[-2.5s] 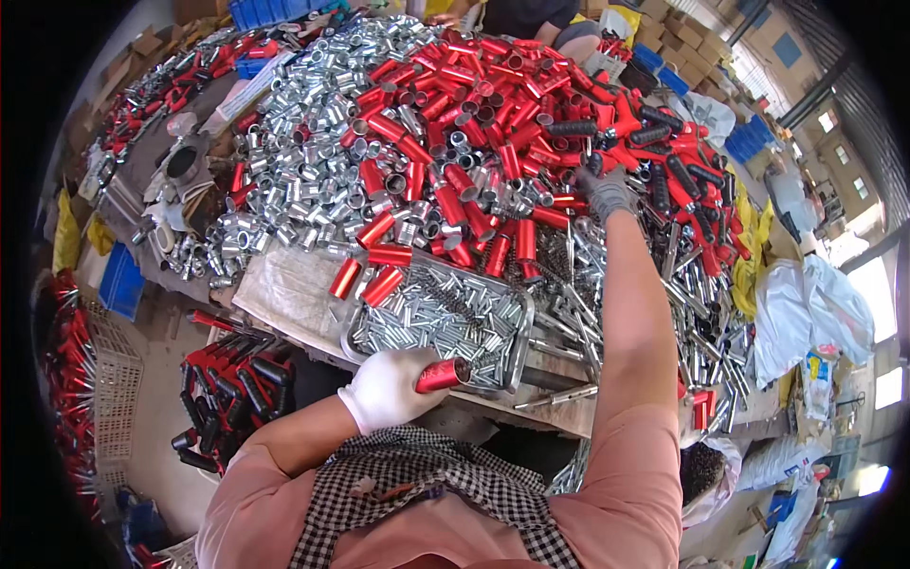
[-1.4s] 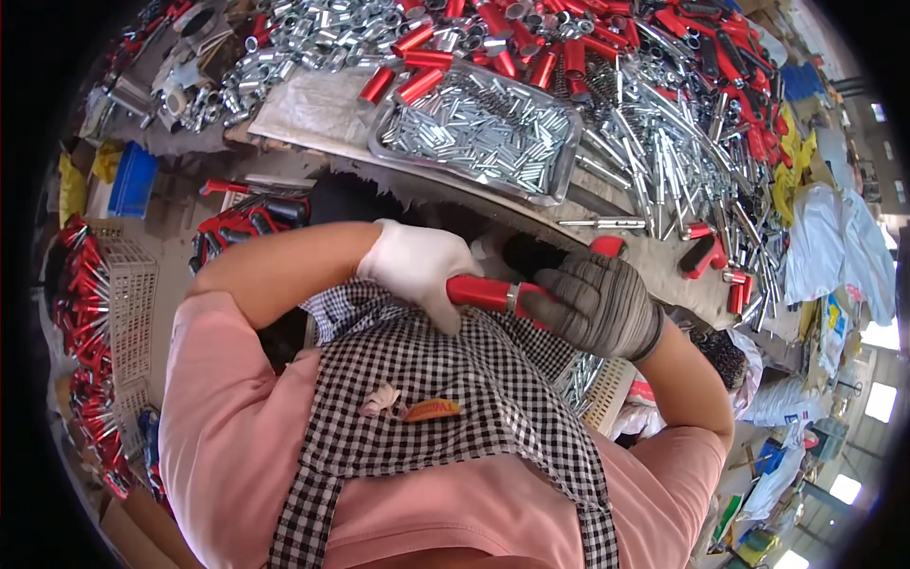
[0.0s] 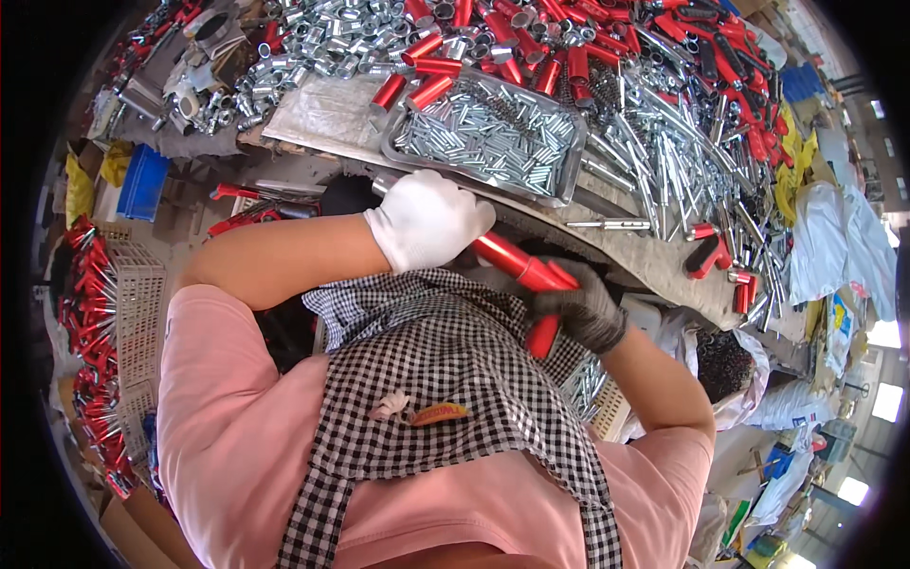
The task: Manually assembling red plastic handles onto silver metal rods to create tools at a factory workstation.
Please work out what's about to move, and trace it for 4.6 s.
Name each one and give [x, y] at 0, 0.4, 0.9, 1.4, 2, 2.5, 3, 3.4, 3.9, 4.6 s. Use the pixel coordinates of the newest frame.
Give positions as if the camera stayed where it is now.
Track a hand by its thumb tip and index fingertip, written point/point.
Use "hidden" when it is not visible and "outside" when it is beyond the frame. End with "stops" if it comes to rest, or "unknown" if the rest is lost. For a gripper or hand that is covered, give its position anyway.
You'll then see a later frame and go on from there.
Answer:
silver barrel with red sleeve: [462, 230] [456, 212] [441, 155] [522, 241] [470, 232] [452, 245] [461, 244] [442, 231] [417, 208] [430, 233]
red and black pistol-grip handle: [547, 299] [526, 291] [538, 250] [426, 276] [393, 272] [377, 288] [380, 288] [374, 287] [362, 274] [376, 285]
short silver nozzle rod: hidden hidden hidden hidden hidden hidden hidden [509, 204] [469, 184] [499, 208]
silver sleeve cap: hidden hidden hidden hidden hidden hidden hidden hidden [469, 44] [548, 180]
left hand: [460, 232]/[461, 218] [458, 206]/[451, 200] [418, 77]/[428, 108] [511, 314]/[540, 286] [490, 264]/[493, 257] [473, 264]/[483, 268] [492, 251]/[497, 253] [487, 231]/[493, 205] [459, 207]/[470, 188] [464, 243]/[472, 229]
right hand: [535, 304]/[525, 270] [521, 281]/[499, 261] [502, 252]/[519, 214] [487, 272]/[485, 200] [630, 112]/[658, 108] [655, 120]/[666, 121] [649, 157]/[654, 138] [514, 209]/[504, 191] [460, 50]/[474, 40] [544, 191]/[541, 156]

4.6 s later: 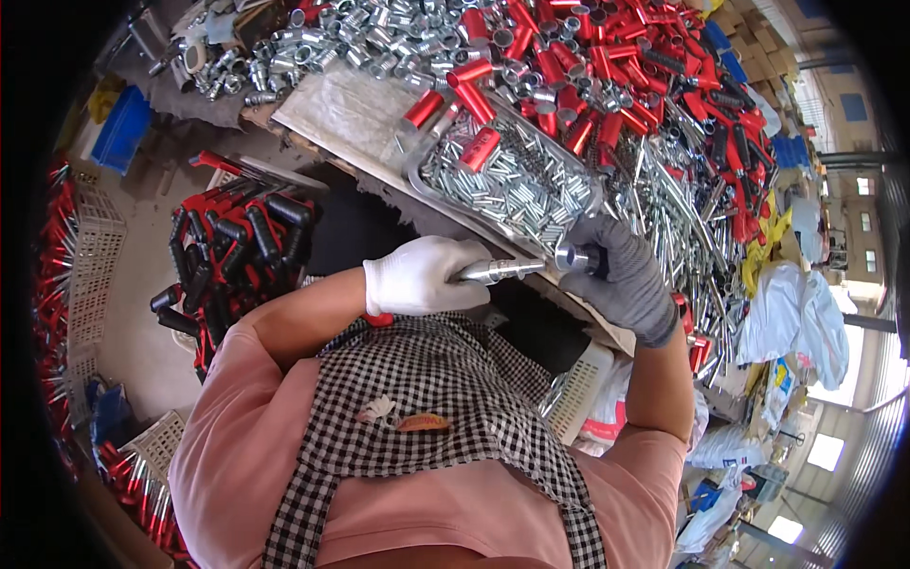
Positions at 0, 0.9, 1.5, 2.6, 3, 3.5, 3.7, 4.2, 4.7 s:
silver barrel with red sleeve: [444, 276] [440, 284] [440, 292] [380, 234] [462, 286] [485, 314] hidden hidden hidden
red and black pistol-grip handle: [380, 319] [381, 325] hidden [391, 322] [512, 334] [486, 339] [478, 335] hidden hidden
short silver nozzle rod: [518, 267] [518, 277] [526, 290] hidden hidden hidden hidden hidden hidden
silver sleeve cap: [574, 257] [542, 277] [497, 291] [398, 181] [436, 258] hidden hidden hidden hidden
left hand: [478, 296]/[485, 281] [480, 306]/[477, 283] [487, 319]/[482, 292] [420, 219]/[412, 218] [468, 268]/[480, 271] [496, 298]/[502, 306] [504, 297]/[508, 308] [518, 314]/[516, 325] [497, 321]/[493, 330]
right hand: [568, 267]/[574, 233] [530, 296]/[536, 261] [538, 279]/[554, 229] [471, 332]/[485, 280] [508, 332]/[493, 316] [489, 310]/[482, 306] [492, 296]/[489, 287] [520, 220]/[527, 220] [479, 262]/[475, 273]

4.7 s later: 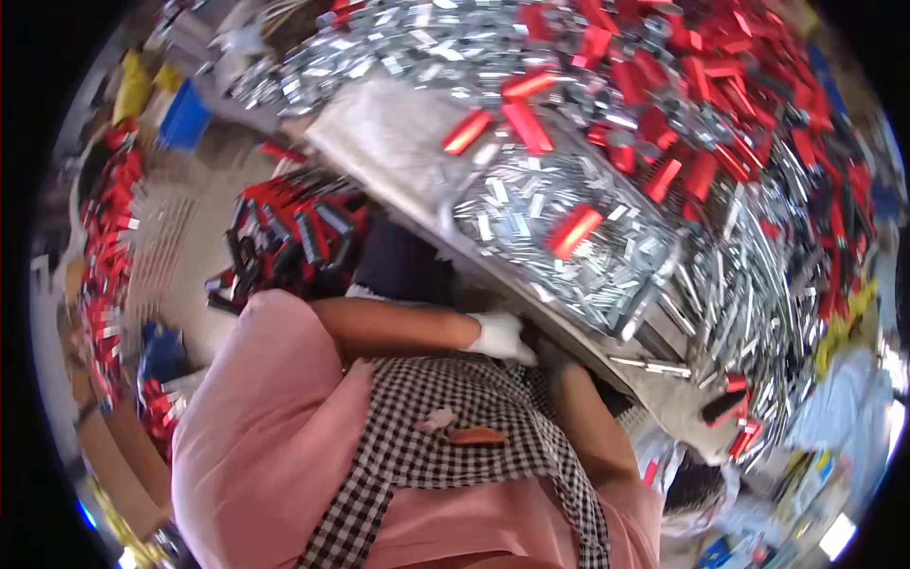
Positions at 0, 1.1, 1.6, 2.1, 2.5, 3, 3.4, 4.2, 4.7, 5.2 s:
red and black pistol-grip handle: hidden [259, 348] [259, 328] hidden hidden hidden hidden hidden hidden hidden
silver plunger rod: [653, 367] [653, 367] [653, 367] [653, 367] [653, 367] [654, 354] [666, 373] [649, 383] [581, 417] [567, 441]
short silver valve tube: hidden hidden hidden hidden hidden hidden hidden [692, 236] [572, 411] [553, 422]
left hand: [540, 362]/[537, 366] [193, 293]/[204, 297] [249, 314]/[254, 310] [235, 307]/[239, 298] [244, 222]/[237, 192] [585, 323]/[602, 329] [674, 95]/[686, 77] [684, 272]/[728, 188] [561, 452]/[607, 423] [544, 443]/[579, 431]
right hand: [532, 295]/[530, 302] [407, 306]/[401, 284] [464, 278]/[459, 276] [472, 300]/[460, 294] [558, 363]/[580, 333] [665, 338]/[692, 335] [669, 378]/[659, 337] [623, 389]/[659, 361] [545, 444]/[564, 349] [533, 450]/[598, 358]

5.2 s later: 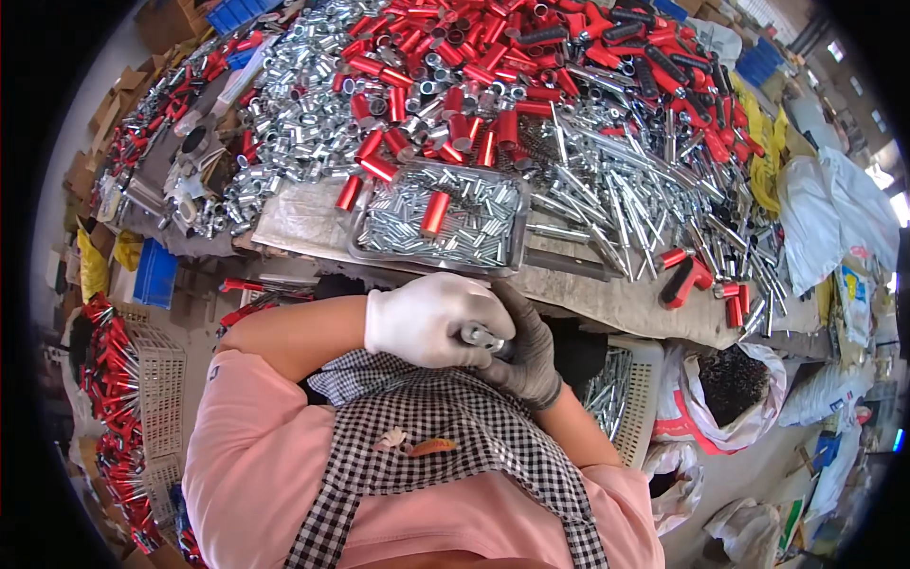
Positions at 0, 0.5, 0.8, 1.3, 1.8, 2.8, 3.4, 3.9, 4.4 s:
silver plunger rod: [498, 346] [499, 322] [498, 320] [520, 354] [599, 371] [585, 299] stops
short silver valve tube: [478, 336] [465, 281] [459, 284] [473, 343] [553, 350] [536, 286] [543, 288] hidden hidden
left hand: [484, 360]/[505, 335] [475, 310]/[479, 290] [471, 313]/[473, 298] [462, 367]/[462, 342] [538, 357]/[563, 334] [536, 300]/[550, 276] [541, 301]/[559, 278] stops
right hand: [480, 373]/[497, 281] [491, 350]/[489, 307] [498, 346]/[499, 305] [506, 373]/[506, 343] [565, 376]/[580, 344] [684, 368]/[705, 344] [681, 372]/[693, 351] [681, 359]/[693, 344] [678, 362]/[689, 344]

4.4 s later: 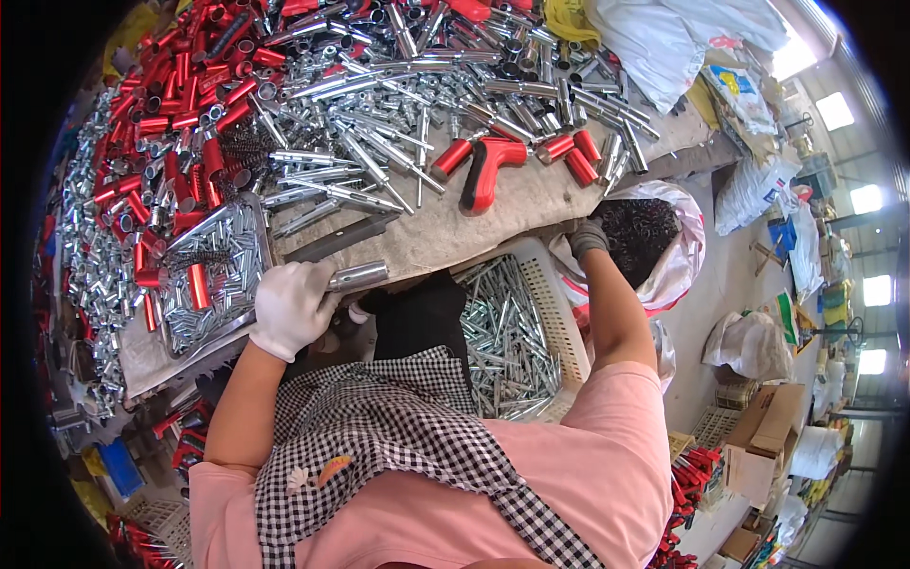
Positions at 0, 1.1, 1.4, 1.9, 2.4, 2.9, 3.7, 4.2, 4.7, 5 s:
silver plunger rod: [358, 276] [354, 278] [364, 277] [358, 273] [359, 272] [364, 273] [350, 297] [318, 301] [285, 311] [236, 311]
tangled bunch of dark springs: hidden [618, 250] [636, 265] [653, 235] [660, 235] [685, 231] [684, 172] [734, 180] [659, 48] outside
left hand: [333, 296]/[330, 264] [333, 297]/[325, 271] [336, 295]/[333, 263] [331, 294]/[328, 264] [334, 292]/[330, 263] [338, 292]/[334, 265] [330, 316]/[319, 299] [299, 322]/[289, 294] [272, 335]/[258, 310] [232, 336]/[214, 320]
right hand: [562, 236]/[565, 212] [610, 270]/[605, 248] [634, 279]/[631, 256] [665, 240]/[663, 231] [682, 234]/[681, 221] [722, 224]/[721, 221] [727, 191]/[718, 183] [752, 199]/[760, 184] [714, 40]/[713, 18] outside

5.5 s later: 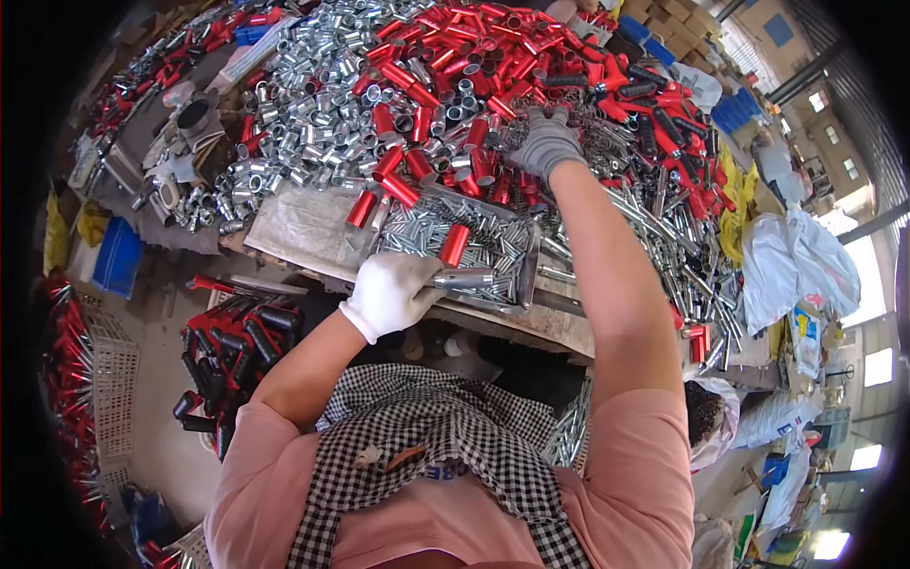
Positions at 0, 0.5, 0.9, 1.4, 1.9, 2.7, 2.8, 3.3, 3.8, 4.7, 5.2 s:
silver plunger rod: [466, 279] [474, 281] [491, 319] [480, 348] [475, 347] [538, 348] [531, 355] [556, 320] [548, 327] [537, 314] [530, 333]
short silver valve tube: hidden hidden [469, 314] [459, 302] [464, 297] [494, 325] [490, 342] [535, 297] [528, 305] [524, 284] [506, 311]
long silver metal tube: hidden hidden hidden hidden hidden hidden hidden hidden hidden [487, 212] [434, 240]
left hand: [437, 292]/[438, 269] [446, 296]/[445, 270] [471, 328]/[473, 302] [463, 299]/[477, 285] [470, 319]/[487, 271] [482, 348]/[492, 317] [492, 365]/[505, 338] [487, 164]/[475, 142] [467, 134]/[444, 125] [469, 211]/[460, 212] [396, 232]/[413, 224]
right hand: [507, 154]/[536, 104] [555, 118]/[557, 79] [477, 348]/[485, 274] [477, 363]/[489, 296] [462, 359]/[478, 280] [535, 366]/[538, 345] [518, 373]/[529, 336] [538, 341]/[547, 313] [541, 345]/[545, 326] [537, 331]/[532, 315] [526, 350]/[527, 329]

